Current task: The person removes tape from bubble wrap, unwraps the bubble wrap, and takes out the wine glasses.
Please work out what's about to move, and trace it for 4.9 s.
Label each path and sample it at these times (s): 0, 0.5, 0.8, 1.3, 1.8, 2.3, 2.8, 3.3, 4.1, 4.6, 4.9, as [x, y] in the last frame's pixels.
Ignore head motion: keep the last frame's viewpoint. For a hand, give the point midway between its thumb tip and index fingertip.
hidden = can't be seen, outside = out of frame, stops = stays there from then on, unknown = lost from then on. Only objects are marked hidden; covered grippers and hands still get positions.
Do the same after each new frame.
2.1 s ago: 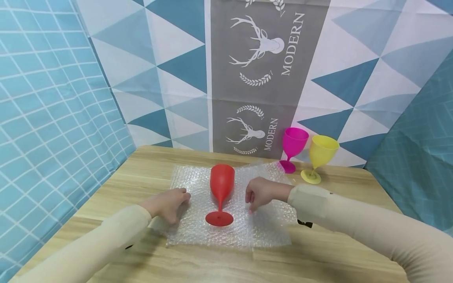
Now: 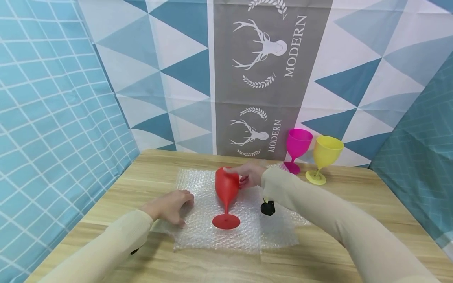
red plastic wine glass: [227, 193] [227, 192] [227, 192] [228, 190] [233, 194] [241, 190] [257, 177] [276, 162] [311, 160] [324, 166] [328, 169]
right hand: [227, 173] [225, 176] [225, 175] [225, 173] [231, 175] [239, 169] [254, 159] [278, 147] [316, 147] [332, 152] [336, 155]

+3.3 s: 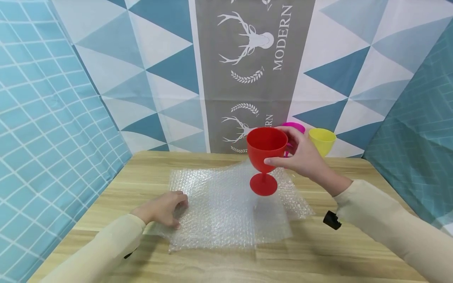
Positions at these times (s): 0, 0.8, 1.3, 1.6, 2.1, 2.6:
red plastic wine glass: [265, 160] [302, 155] [316, 160] [320, 163] stops
right hand: [267, 144] [307, 142] [323, 146] [328, 149] [326, 154] [330, 153]

